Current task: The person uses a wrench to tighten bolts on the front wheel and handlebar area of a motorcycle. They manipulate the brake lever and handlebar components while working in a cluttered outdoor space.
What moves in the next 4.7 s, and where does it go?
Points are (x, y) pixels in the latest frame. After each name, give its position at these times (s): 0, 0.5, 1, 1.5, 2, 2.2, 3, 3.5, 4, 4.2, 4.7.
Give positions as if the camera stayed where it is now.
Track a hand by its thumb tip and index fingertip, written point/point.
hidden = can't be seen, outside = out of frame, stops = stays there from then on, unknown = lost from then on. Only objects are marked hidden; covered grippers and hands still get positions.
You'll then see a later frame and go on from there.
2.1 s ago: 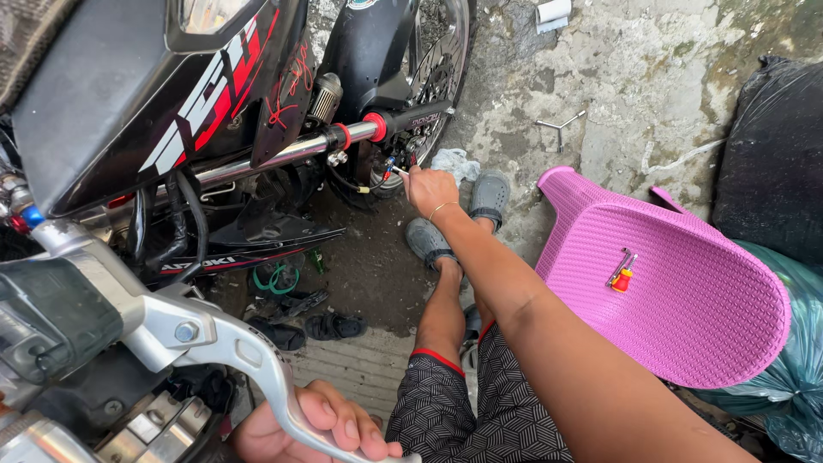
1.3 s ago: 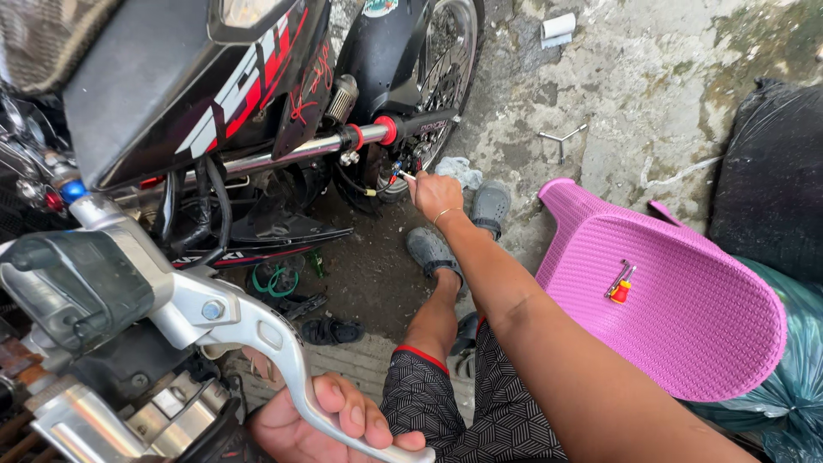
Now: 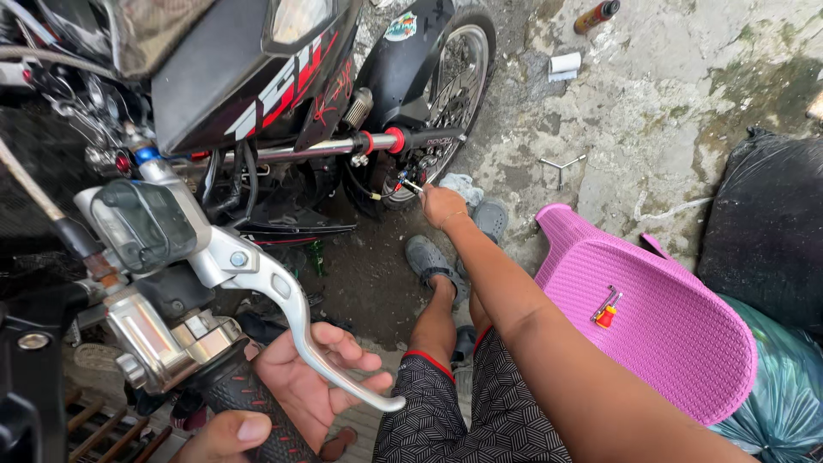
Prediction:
silver combination wrench: (415, 188) (417, 197) (417, 202) (415, 210) (416, 239) (447, 255) (450, 324) (441, 337) (386, 445) outside outside
silver brake lever: (294, 309) (274, 320) (251, 315) (252, 318) (257, 329) (241, 308) hidden outside outside hidden hidden
left hand: (257, 405)/(340, 330) (283, 346)/(328, 354) (260, 356)/(289, 368) (246, 361)/(281, 372) (266, 360)/(299, 386) (196, 437)/(276, 392) (223, 356)/(304, 320) (260, 300)/(288, 295) (249, 338)/(285, 318) (247, 392)/(311, 365) outside
right hand: (420, 195)/(429, 197) (424, 204)/(430, 206) (412, 211)/(422, 216) (401, 222)/(415, 237) (415, 250)/(431, 253) (439, 270)/(457, 267) (449, 333)/(440, 353) (435, 349)/(419, 360) (392, 432)/(349, 437) outside outside

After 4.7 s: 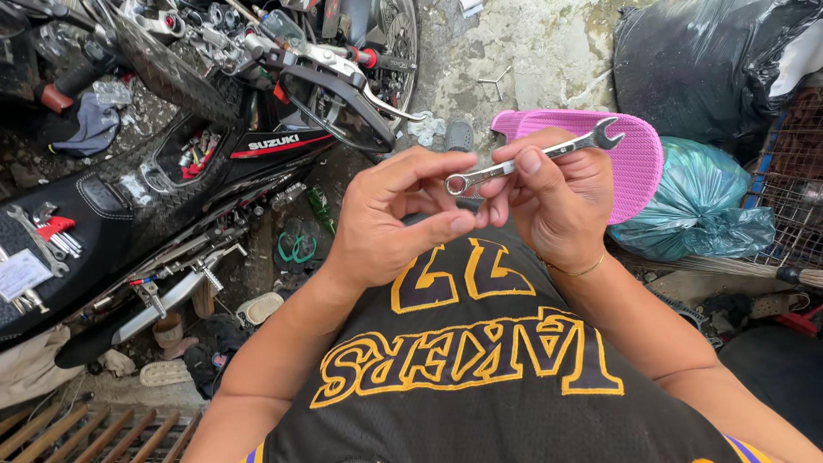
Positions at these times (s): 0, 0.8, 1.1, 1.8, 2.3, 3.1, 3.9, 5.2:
silver combination wrench: (530, 158) (550, 171) (560, 205) (554, 223) (533, 232) (501, 171) (406, 158) (429, 145)
left hand: (463, 225)/(470, 169) (459, 194)/(469, 155) (461, 195)/(473, 157) (460, 198)/(455, 180) (449, 196)/(449, 182) (459, 173)/(475, 161) (392, 147)/(397, 149) (402, 124)/(424, 133)
right hand: (534, 155)/(505, 157) (573, 179)/(559, 151) (563, 208)/(555, 183) (548, 229)/(547, 200) (529, 245)/(541, 215) (555, 158)/(507, 196) (405, 148)/(449, 70) (429, 144)/(453, 100)

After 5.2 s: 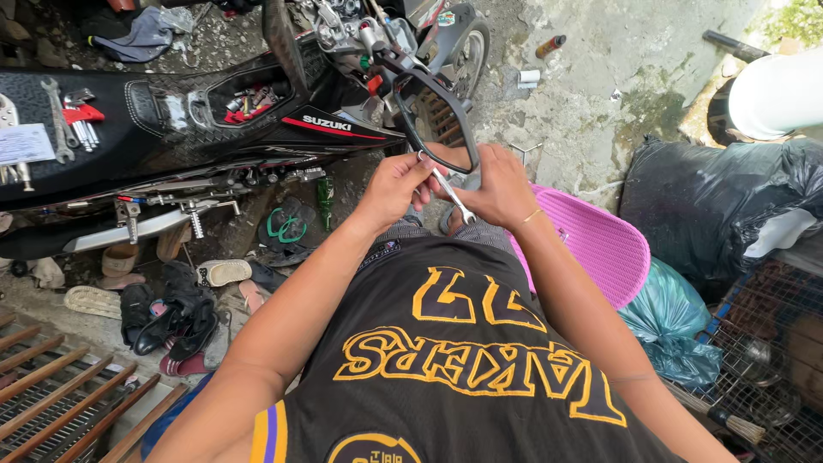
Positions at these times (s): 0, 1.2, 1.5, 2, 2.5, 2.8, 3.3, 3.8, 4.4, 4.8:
silver combination wrench: (446, 186) (483, 169) (486, 167) (488, 171) (490, 170) stops
silver brake lever: hidden (397, 106) (393, 109) (408, 113) (409, 112) (403, 113) (396, 116) (405, 114) (405, 116) (418, 114)
left hand: (430, 162)/(444, 175) (363, 139)/(397, 143) (363, 138)/(394, 143) (381, 138)/(405, 145) (374, 141)/(406, 147) (369, 136)/(404, 145) (372, 138)/(391, 148) (384, 141)/(400, 151) (394, 153)/(397, 159) (391, 146)/(417, 149)
right hand: (445, 186)/(474, 154) (502, 188)/(498, 199) (506, 187)/(501, 197) (505, 186)/(500, 198) (508, 184)/(502, 197) stops

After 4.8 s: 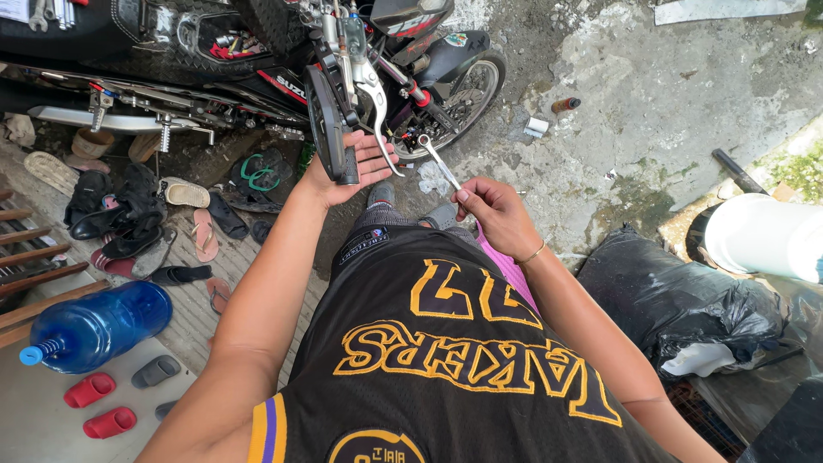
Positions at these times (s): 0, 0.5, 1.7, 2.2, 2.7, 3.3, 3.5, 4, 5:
left hand: (356, 130)/(384, 140) (357, 138)/(359, 141) (363, 137)/(365, 144) (361, 125)/(384, 139) (365, 130)/(374, 142) (370, 136)/(373, 141) (369, 136)/(372, 143) (368, 129)/(391, 140) (376, 129)/(383, 141)

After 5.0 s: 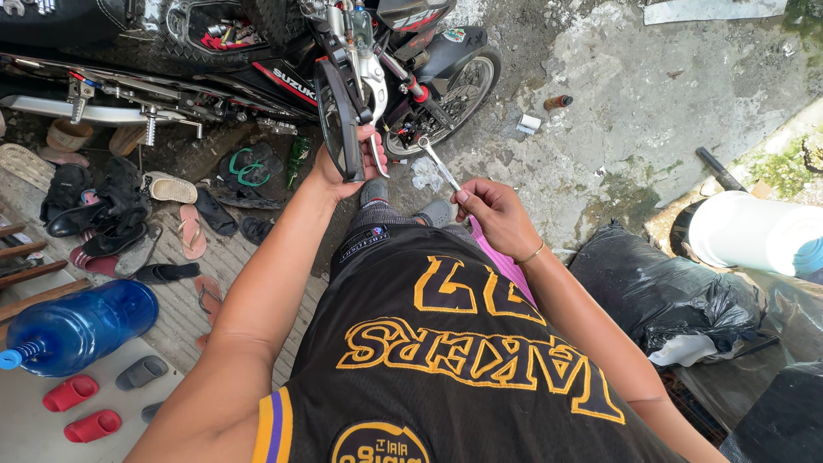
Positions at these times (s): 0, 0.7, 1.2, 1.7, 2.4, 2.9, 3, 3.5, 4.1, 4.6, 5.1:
left hand: (367, 128)/(374, 141) (362, 123)/(379, 138) (363, 132)/(368, 140) (364, 135)/(368, 143) (364, 136)/(366, 143) (361, 135)/(365, 140) (361, 134)/(369, 140) (351, 117)/(379, 135) (339, 109)/(377, 124) (360, 122)/(369, 132) (378, 131)/(384, 141)

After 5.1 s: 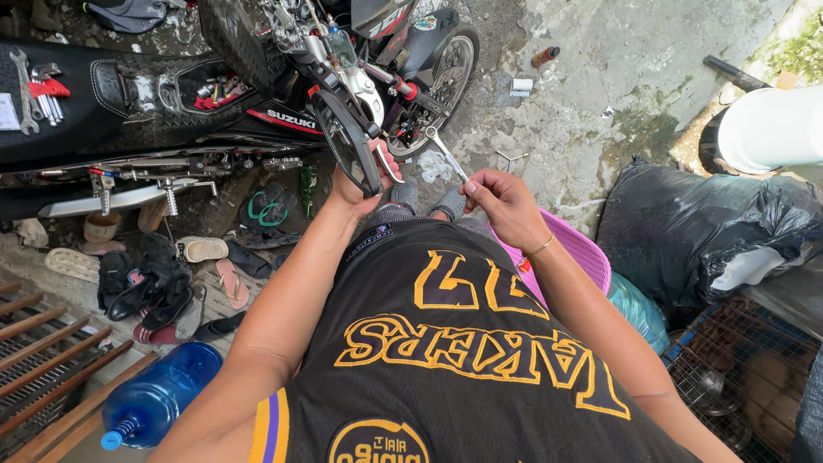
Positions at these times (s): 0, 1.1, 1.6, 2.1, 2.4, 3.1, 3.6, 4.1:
silver combination wrench: (454, 163) (456, 152) (428, 123) (427, 117) stops
silver brake lever: (374, 109) (389, 107) (383, 108) (374, 127) (370, 133) (374, 133) (383, 135) (380, 140)
left hand: (372, 141)/(381, 150) (385, 152)/(400, 149) (380, 143)/(403, 137) (367, 158)/(391, 156) (372, 157)/(394, 155) (380, 159)/(402, 154) (389, 161)/(412, 155) (389, 166)/(410, 162)
right hand: (469, 186)/(464, 195) (457, 162)/(457, 164) (432, 126)/(435, 129) (436, 125)/(438, 126) (436, 127)/(438, 126) (436, 129)/(437, 126) (432, 121)/(440, 125) (431, 119)/(441, 124)

